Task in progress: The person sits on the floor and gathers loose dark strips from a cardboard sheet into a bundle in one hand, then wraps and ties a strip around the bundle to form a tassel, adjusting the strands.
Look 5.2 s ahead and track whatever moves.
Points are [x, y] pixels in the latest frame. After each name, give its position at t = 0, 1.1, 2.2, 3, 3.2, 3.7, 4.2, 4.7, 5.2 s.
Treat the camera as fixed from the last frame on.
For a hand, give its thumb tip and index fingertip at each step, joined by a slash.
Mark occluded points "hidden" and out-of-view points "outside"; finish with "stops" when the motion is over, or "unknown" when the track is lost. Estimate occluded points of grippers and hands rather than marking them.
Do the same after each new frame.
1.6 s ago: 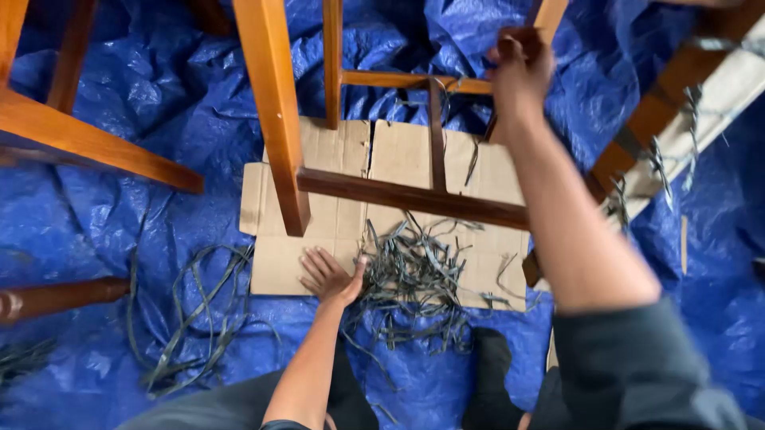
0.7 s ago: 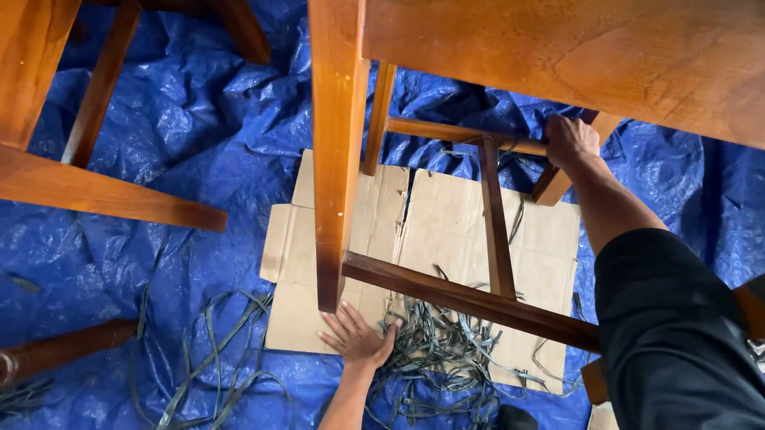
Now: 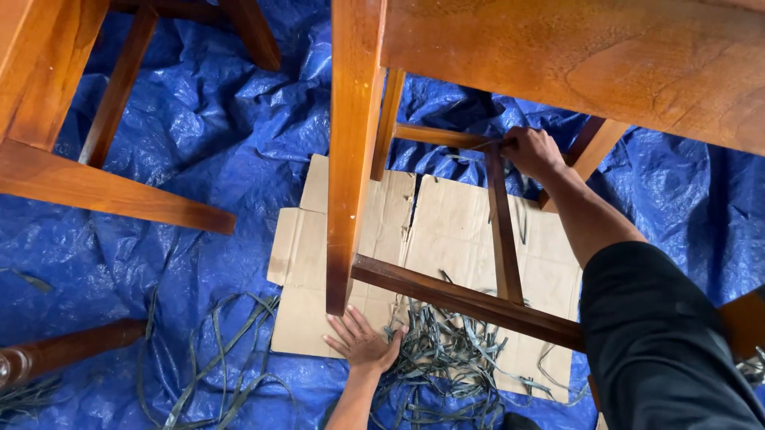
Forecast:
tangled pile of dark strips: [445, 356] [445, 356] [445, 356] [445, 356] [445, 356] [445, 356] [440, 364] [445, 368] [458, 380]
small handful of dark strips: [496, 146] [522, 156] [449, 201] [486, 204] [525, 218] [560, 405] hidden hidden hidden
left hand: [406, 329]/[348, 307] [405, 327]/[349, 306] [407, 322]/[350, 300] [405, 325]/[350, 302] [401, 329]/[348, 304] [398, 324]/[357, 298] [402, 402]/[393, 376] [394, 407]/[390, 398] [396, 397]/[386, 381]
right hand: [503, 148]/[505, 139] [487, 203]/[491, 200] [448, 201]/[464, 175] [499, 210]/[499, 199] [534, 197]/[531, 188] [528, 372]/[541, 353] [487, 369]/[473, 362] [525, 386]/[543, 368] [516, 382]/[534, 377]

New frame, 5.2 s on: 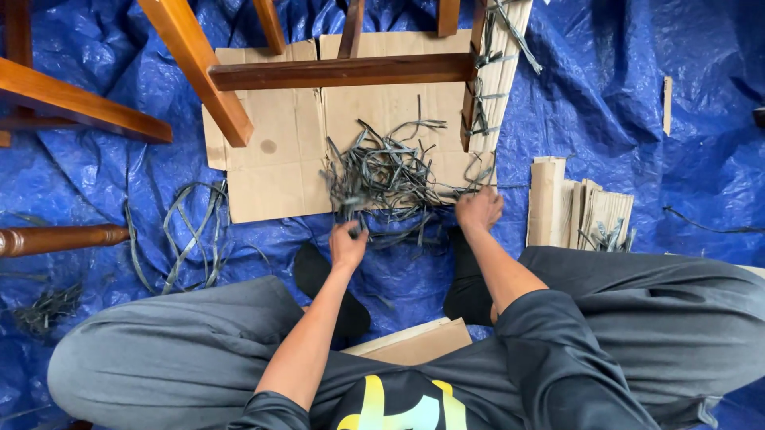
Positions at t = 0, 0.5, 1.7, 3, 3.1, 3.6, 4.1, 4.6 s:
tangled pile of dark strips: [382, 173] [353, 170] stops
bundle of dark strips: hidden hidden hidden [362, 107] [357, 106] [346, 93] [371, 111] [400, 99]
left hand: [365, 232]/[355, 224] [337, 190]/[335, 176] [319, 173]/[330, 161] [367, 127]/[361, 104] [355, 117]/[362, 109] [346, 108]/[349, 100] [371, 141]/[368, 125] [371, 142]/[382, 130]
right hand: [466, 196]/[482, 189] [461, 186]/[459, 177] [398, 169]/[382, 160] [376, 139]/[386, 145] [373, 142]/[379, 146] [352, 151]/[360, 98] [371, 125]/[366, 118] [415, 79]/[397, 94]

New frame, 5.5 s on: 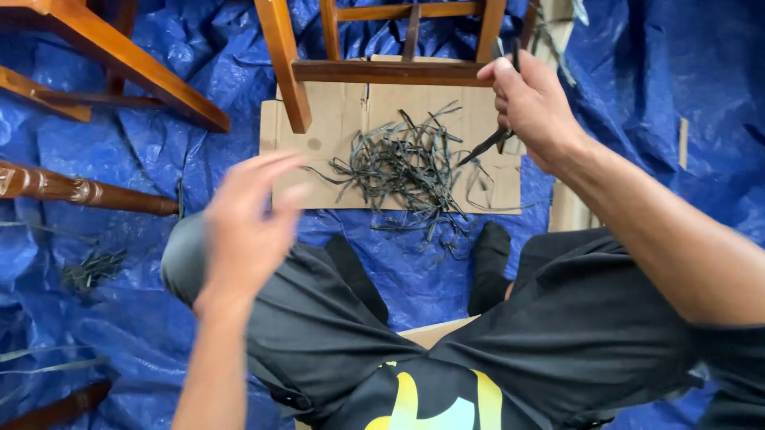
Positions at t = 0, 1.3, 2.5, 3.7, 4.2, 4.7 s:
tangled pile of dark strips: [400, 165] [400, 165] [379, 179] [372, 155] stops
bundle of dark strips: [504, 102] [455, 145] [450, 148] [412, 128] [451, 99] [450, 119]
left hand: [301, 188]/[298, 162] [342, 219]/[329, 204] [334, 174]/[331, 183] [406, 204]/[410, 214] [371, 180]/[372, 174] [369, 172]/[368, 161]
right hand: [499, 65]/[486, 80] [452, 152]/[462, 156] [440, 157]/[435, 163] [393, 111]/[399, 132] [438, 74]/[438, 107] [432, 83]/[442, 112]

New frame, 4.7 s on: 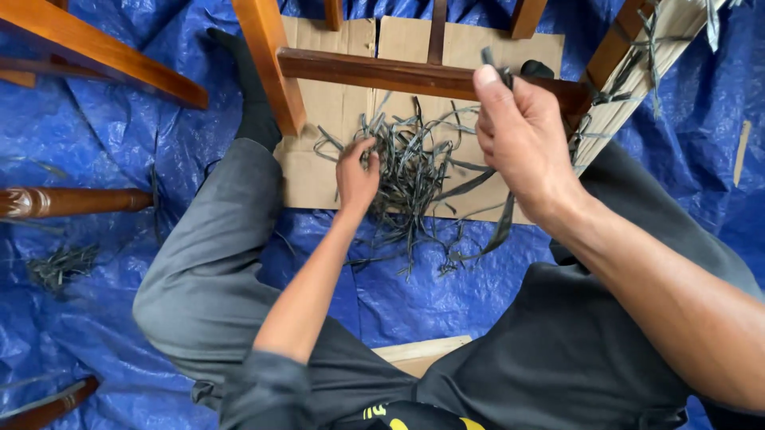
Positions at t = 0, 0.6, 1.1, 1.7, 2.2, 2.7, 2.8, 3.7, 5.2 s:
bundle of dark strips: [504, 131] [478, 133] [516, 113] [514, 129] [460, 154] [504, 121] [511, 117] [522, 126] [552, 130]
left hand: [374, 154]/[373, 140] [441, 209]/[450, 189] [377, 186]/[385, 183] [387, 167]/[384, 158] [416, 208]/[416, 203] [420, 241]/[424, 235] [417, 244]/[422, 238] [402, 185]/[399, 168] [456, 243]/[460, 222]
right hand: [485, 76]/[494, 118] [445, 96]/[437, 124] [550, 56]/[526, 115] [488, 57]/[486, 99] [453, 114]/[422, 126] [496, 57]/[471, 66] [509, 50]/[480, 58] [499, 54]/[504, 96] [592, 13]/[562, 63]

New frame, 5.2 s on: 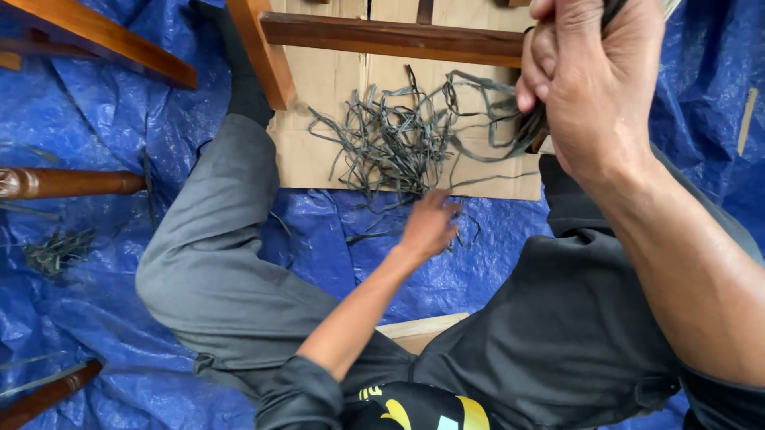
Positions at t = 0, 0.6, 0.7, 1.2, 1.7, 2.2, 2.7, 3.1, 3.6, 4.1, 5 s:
tangled pile of dark strips: [388, 141] [383, 134] [370, 127] [361, 129] stops
bundle of dark strips: [538, 102] [555, 89] [547, 94] [530, 101] [528, 104] [518, 103] [492, 87] [436, 106] [499, 76] [574, 57] [485, 113]
left hand: [454, 229]/[457, 208] [391, 198]/[394, 182] [369, 190]/[370, 175] [443, 244]/[444, 223] [393, 219]/[401, 195] [415, 237]/[404, 225] [403, 174]/[404, 164] [422, 128]/[412, 115] [415, 120]/[417, 113] [439, 174]/[439, 166] [448, 215]/[459, 194]
right hand: outside/[547, 28] [546, 1]/[524, 62] [541, 2]/[520, 63] [515, 18]/[497, 73] [513, 21]/[496, 66] [502, 24]/[486, 67] [453, 66]/[468, 80] [416, 128]/[439, 114] [500, 76]/[480, 83] [566, 22]/[539, 99] [482, 55]/[450, 85]

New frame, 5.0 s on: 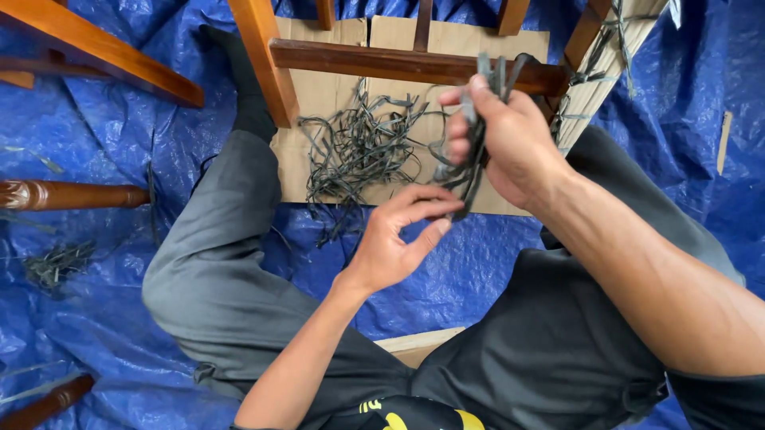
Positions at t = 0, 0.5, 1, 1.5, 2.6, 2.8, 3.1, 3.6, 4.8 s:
bundle of dark strips: [480, 131] [518, 109] [536, 105] [537, 102] [496, 114] [509, 102] [522, 95] [504, 103] [477, 130]
left hand: [447, 226]/[457, 206] [428, 248]/[438, 235] [396, 210]/[405, 201] [400, 205]/[400, 187] [445, 172]/[443, 164] [447, 189]/[445, 183] [395, 180]/[397, 174] [373, 204]/[369, 191] [452, 208]/[461, 194]
right hand: [478, 79]/[448, 106] [519, 41]/[493, 77] [560, 25]/[542, 57] [542, 22]/[541, 63] [481, 65]/[458, 97] [501, 47]/[472, 91] [532, 38]/[513, 108] [509, 56]/[495, 118] [435, 107]/[442, 126]

